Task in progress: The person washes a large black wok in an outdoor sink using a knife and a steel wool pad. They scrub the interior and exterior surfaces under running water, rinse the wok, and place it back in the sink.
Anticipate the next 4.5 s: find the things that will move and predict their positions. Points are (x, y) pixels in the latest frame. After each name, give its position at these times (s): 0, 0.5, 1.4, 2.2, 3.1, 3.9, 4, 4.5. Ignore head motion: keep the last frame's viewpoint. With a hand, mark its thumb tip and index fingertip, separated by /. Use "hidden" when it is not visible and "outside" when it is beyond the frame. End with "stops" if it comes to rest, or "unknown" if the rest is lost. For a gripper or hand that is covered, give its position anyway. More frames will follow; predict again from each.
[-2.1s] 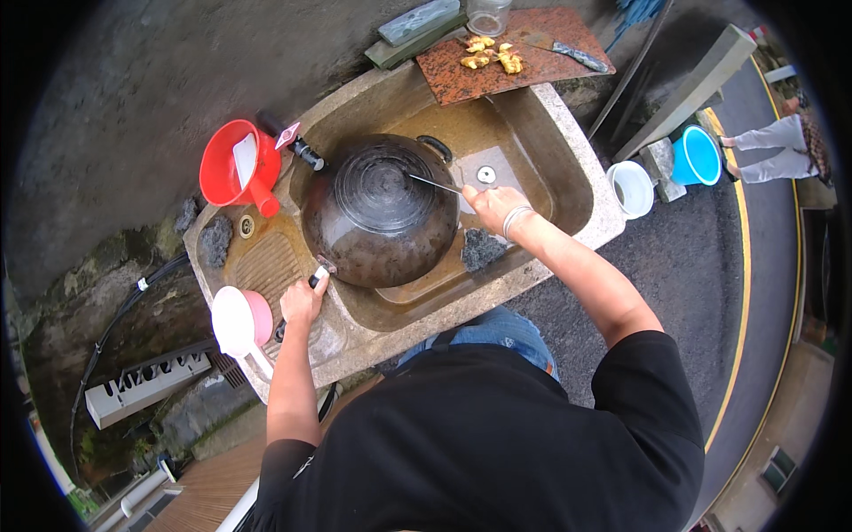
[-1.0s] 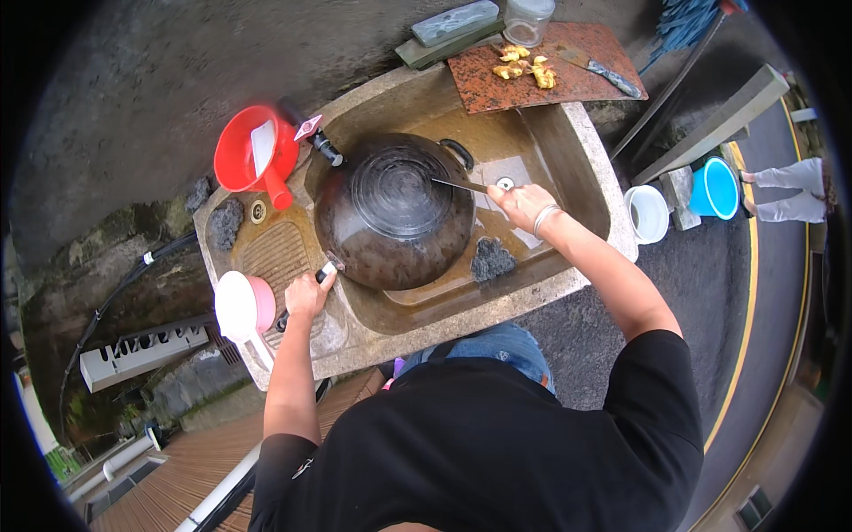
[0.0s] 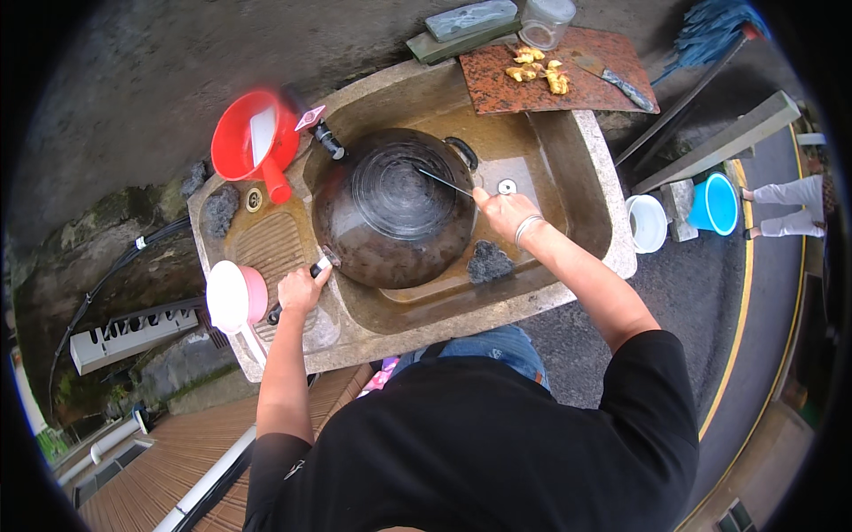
dark-bladed knife: (449, 184) (437, 187) (427, 184) (441, 188) (445, 180) (457, 191) (453, 182) (449, 177)
right hand: (491, 205)/(487, 199) (480, 208)/(476, 202) (465, 207)/(466, 203) (468, 220)/(468, 216) (481, 212)/(479, 207) (492, 213)/(488, 203) (491, 210)/(487, 199) (488, 195)/(483, 187)

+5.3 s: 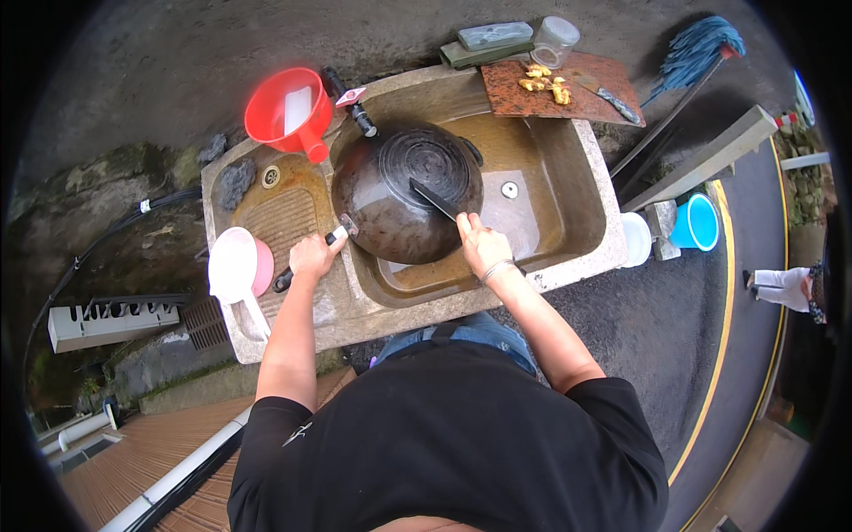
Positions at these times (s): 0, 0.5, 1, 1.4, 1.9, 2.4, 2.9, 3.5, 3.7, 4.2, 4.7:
dark-bladed knife: (435, 199) (447, 203) (442, 192) (441, 188) (443, 186) (436, 185) (445, 179) (445, 178) (430, 198) (435, 203) (428, 192)
right hand: (470, 235)/(465, 222) (466, 242)/(466, 225) (453, 222)/(457, 216) (449, 218)/(455, 211) (449, 217)/(452, 211) (446, 214)/(447, 211) (449, 208)/(450, 204) (454, 207)/(455, 203) (449, 225)/(448, 222) (450, 225)/(451, 221) (439, 222)/(442, 216)

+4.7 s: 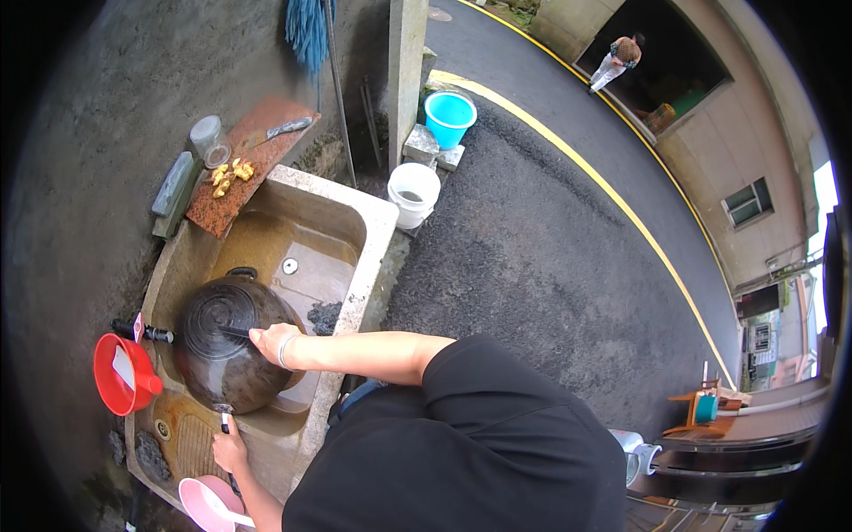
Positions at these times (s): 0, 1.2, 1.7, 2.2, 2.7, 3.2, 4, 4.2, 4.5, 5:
dark-bladed knife: (237, 332) (242, 327) (246, 335) (244, 340) (249, 347) (239, 345) (241, 350) (237, 354) (248, 354) (239, 355)
right hand: (263, 342)/(261, 336) (268, 330)/(269, 328) (285, 340)/(277, 335) (282, 342)/(275, 337) (285, 343)/(276, 340) (278, 346)/(270, 340) (276, 348)/(269, 345) stops

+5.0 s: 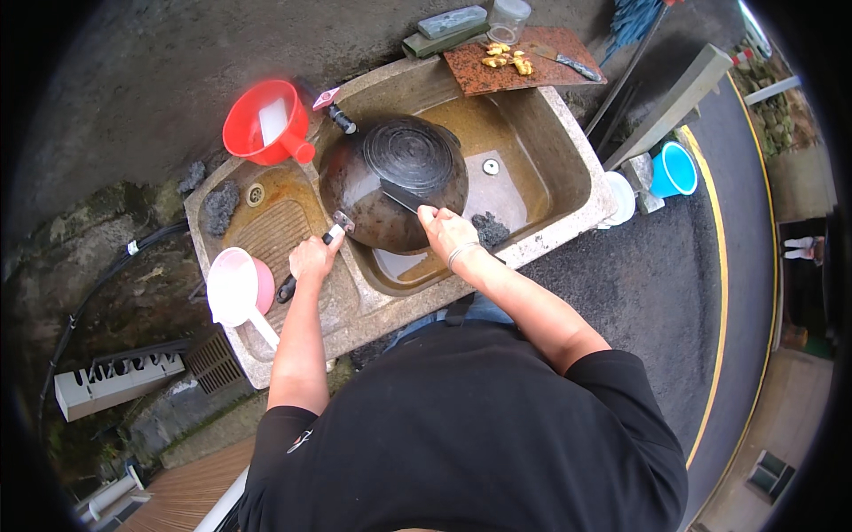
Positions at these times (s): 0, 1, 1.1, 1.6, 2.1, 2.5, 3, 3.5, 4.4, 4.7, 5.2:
dark-bladed knife: (402, 197) (411, 202) (404, 207) (424, 174) (410, 203) (401, 197) (409, 188) (411, 178) (409, 171) stops
right hand: (437, 225)/(434, 216) (437, 230)/(436, 222) (436, 230)/(434, 223) (437, 207)/(437, 195) (444, 229)/(439, 217) (439, 221)/(436, 211) (445, 210)/(441, 200) (448, 202)/(446, 194) (448, 188)/(444, 183) (447, 184)/(445, 179) (451, 179)/(446, 174)

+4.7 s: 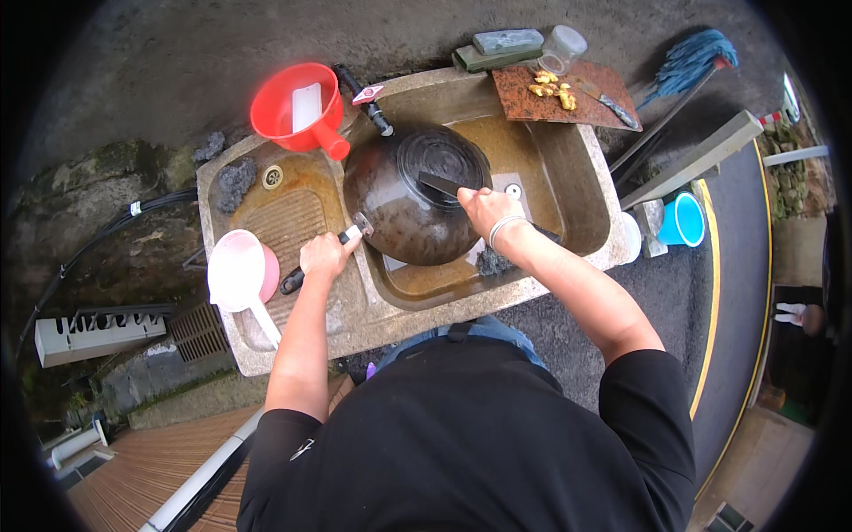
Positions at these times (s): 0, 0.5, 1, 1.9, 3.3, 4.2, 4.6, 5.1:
dark-bladed knife: (441, 185) (442, 180) (444, 183) (443, 185) (437, 171) (425, 167) (430, 162) (446, 151)
right hand: (476, 206)/(474, 200) (481, 202)/(476, 197) (479, 202)/(477, 195) (480, 203)/(477, 196) (467, 188)/(466, 182) (454, 184)/(453, 178) (456, 182)/(457, 178) (469, 178)/(468, 172)

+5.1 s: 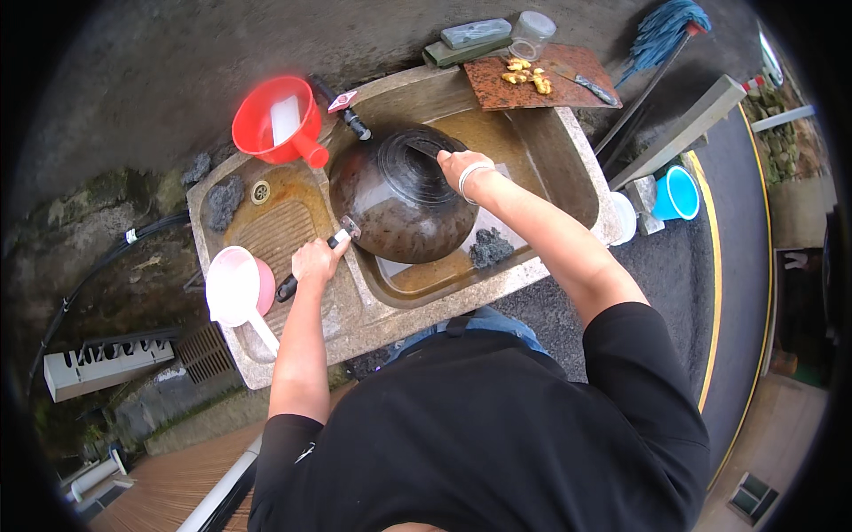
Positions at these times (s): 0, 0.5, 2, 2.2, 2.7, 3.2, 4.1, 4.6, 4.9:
dark-bladed knife: (425, 149) (421, 182) (431, 172) (433, 177) (433, 159) (426, 166) (425, 161) (427, 152) (442, 149)
right hand: (450, 173)/(449, 168) (455, 209)/(454, 200) (468, 189)/(465, 184) (470, 192)/(468, 188) (461, 181)/(457, 176) (454, 184)/(453, 180) (451, 180)/(451, 176) (450, 175)/(449, 170) (461, 176)/(460, 167)

